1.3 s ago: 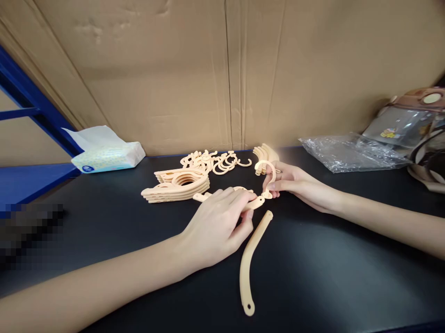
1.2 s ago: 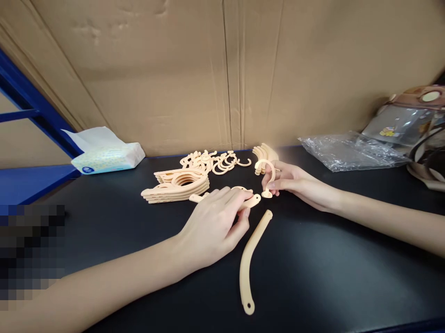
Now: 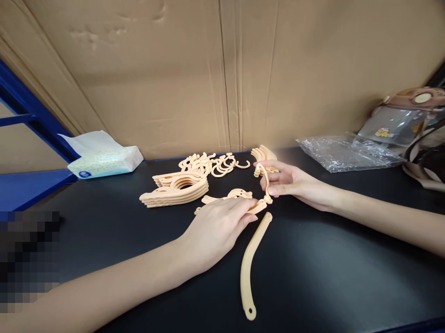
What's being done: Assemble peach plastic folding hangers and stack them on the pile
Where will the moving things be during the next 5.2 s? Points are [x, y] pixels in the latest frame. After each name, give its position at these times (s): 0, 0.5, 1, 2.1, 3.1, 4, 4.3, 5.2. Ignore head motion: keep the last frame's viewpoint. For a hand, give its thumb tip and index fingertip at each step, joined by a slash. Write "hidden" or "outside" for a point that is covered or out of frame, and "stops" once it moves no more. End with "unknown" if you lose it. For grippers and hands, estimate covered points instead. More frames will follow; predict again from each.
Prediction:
left hand: [251, 214]/[255, 212] [248, 213]/[249, 218] [249, 214]/[252, 214] [249, 216]/[253, 212] [249, 216]/[251, 216] [248, 216]/[251, 217] stops
right hand: [268, 192]/[255, 167] [266, 188]/[257, 158] [267, 189]/[255, 160] [263, 194]/[251, 167] [263, 195]/[250, 169] [262, 196]/[251, 171] stops

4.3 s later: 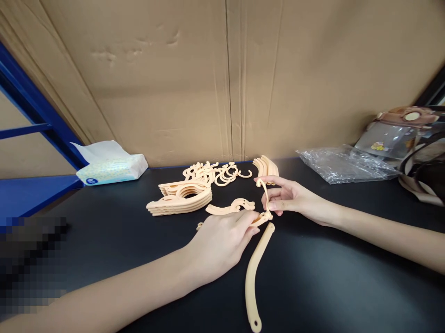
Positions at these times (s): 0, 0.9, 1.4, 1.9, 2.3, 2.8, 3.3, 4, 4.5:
left hand: [254, 226]/[253, 229] [254, 230]/[256, 231] [257, 230]/[257, 231] [256, 231]/[257, 233] [257, 231]/[257, 234] [257, 230]/[257, 232] [258, 231]/[261, 227] [258, 229]/[256, 231] [254, 229]/[261, 215]

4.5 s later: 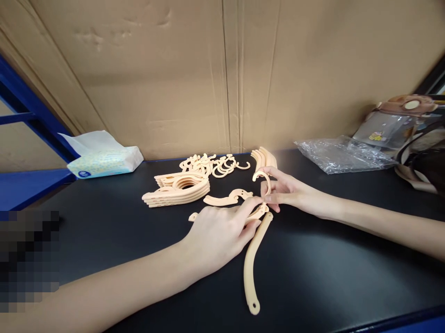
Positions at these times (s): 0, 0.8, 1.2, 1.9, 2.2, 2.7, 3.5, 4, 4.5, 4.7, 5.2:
peach curved hanger arm: [249, 261] [249, 261] [249, 261] [278, 212] [274, 222] [265, 209] [270, 204] [272, 197] [273, 202] [272, 201] [272, 199]
peach curved hanger arm: [231, 217] [228, 217] [224, 218] [222, 231] stops
peach hanger hook: [267, 179] [268, 180] [271, 178] [233, 179] [240, 178] [240, 177] [234, 176] [236, 174] [239, 174] stops
left hand: [252, 217]/[258, 203] [250, 215]/[253, 209] [244, 219]/[251, 212] [247, 200]/[242, 208] [248, 203]/[250, 203] [249, 204]/[253, 197] [249, 192]/[248, 202] [253, 201]/[250, 203] [245, 193]/[252, 193] stops
right hand: [262, 199]/[256, 179] [262, 201]/[253, 182] [262, 199]/[259, 181] [273, 216]/[271, 220] [282, 225]/[269, 231] [285, 221]/[287, 229] [276, 209]/[257, 205] [267, 206]/[265, 203] [266, 209]/[264, 210] [263, 206]/[261, 206] [263, 205]/[257, 202]

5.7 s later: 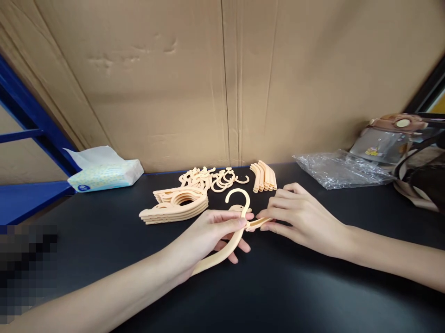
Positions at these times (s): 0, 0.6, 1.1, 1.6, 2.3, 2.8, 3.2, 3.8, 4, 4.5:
peach curved hanger arm: [270, 217] [270, 213] [267, 215] [267, 232] [266, 229] [266, 230] [266, 232] [268, 236] [268, 237] [266, 240]
peach curved hanger arm: [221, 255] [221, 247] [221, 254] [219, 273] [218, 271] [205, 275] [206, 276] [215, 276] [213, 276] [213, 283]
peach hanger hook: [244, 195] [244, 191] [245, 195] [245, 208] [246, 207] [250, 210] [250, 210] [243, 204] [242, 203] [244, 210]
left hand: [251, 217]/[258, 221] [249, 214]/[255, 215] [253, 225]/[256, 231] [257, 245]/[258, 242] [253, 246]/[255, 253] [253, 249]/[258, 258] [253, 251]/[258, 258] [249, 245]/[255, 240] [248, 244]/[256, 240] [253, 253]/[257, 246]
right hand: [263, 224]/[260, 223] [263, 216]/[257, 213] [261, 224]/[255, 220] [265, 237]/[259, 233] [261, 237]/[254, 232] [263, 236]/[256, 231] [263, 238]/[255, 233] [264, 244]/[254, 233] [265, 244]/[257, 234] [264, 245]/[257, 236]

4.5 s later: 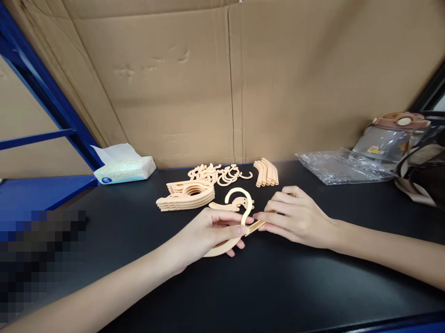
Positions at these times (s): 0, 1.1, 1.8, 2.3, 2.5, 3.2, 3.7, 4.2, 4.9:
peach curved hanger arm: [264, 221] [265, 223] [265, 222] [265, 223] [264, 223] [265, 221] [267, 229] [270, 230] [264, 218]
peach curved hanger arm: [219, 250] [220, 253] [223, 251] [222, 252] [219, 251] [217, 247] [217, 249] [205, 242] [204, 242]
peach hanger hook: [245, 195] [246, 199] [247, 198] [245, 200] [245, 200] [240, 196] [242, 197] [254, 198] [256, 208]
left hand: [252, 227]/[256, 225] [255, 232]/[254, 234] [256, 231]/[256, 230] [254, 231]/[255, 233] [252, 231]/[254, 231] [249, 225]/[252, 224] [248, 230]/[253, 230] [249, 240]/[233, 246] [248, 244]/[232, 249]
right hand: [262, 224]/[257, 218] [260, 230]/[255, 222] [261, 230]/[256, 222] [260, 230]/[256, 223] [262, 229]/[257, 222] [261, 225]/[256, 218] [262, 236]/[256, 225] [261, 238]/[267, 229] [257, 238]/[261, 209]

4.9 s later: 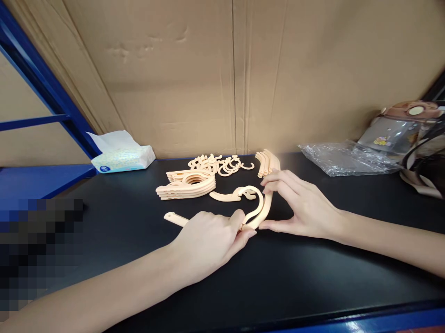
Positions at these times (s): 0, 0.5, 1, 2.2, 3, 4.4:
peach curved hanger arm: [266, 205] [268, 200] [265, 201] [270, 205] [288, 179] [238, 191]
peach curved hanger arm: [204, 228] [254, 250] [269, 235] [275, 219] [285, 200] [275, 249]
peach hanger hook: [258, 195] [258, 199] [263, 207] [270, 211] [284, 186] [236, 203]
small peach hanger clip: [232, 196] [232, 196] [232, 196] [234, 192] [236, 211] [210, 215]
left hand: [249, 231]/[233, 236] [262, 258]/[252, 250] [253, 233]/[257, 232] [237, 208]/[246, 195] [232, 206]/[241, 206] [242, 198]/[241, 203]
right hand: [260, 226]/[264, 196] [266, 213]/[269, 211] [276, 206]/[259, 201] [265, 226]/[272, 217] [277, 203]/[282, 211] [269, 252]/[266, 252]

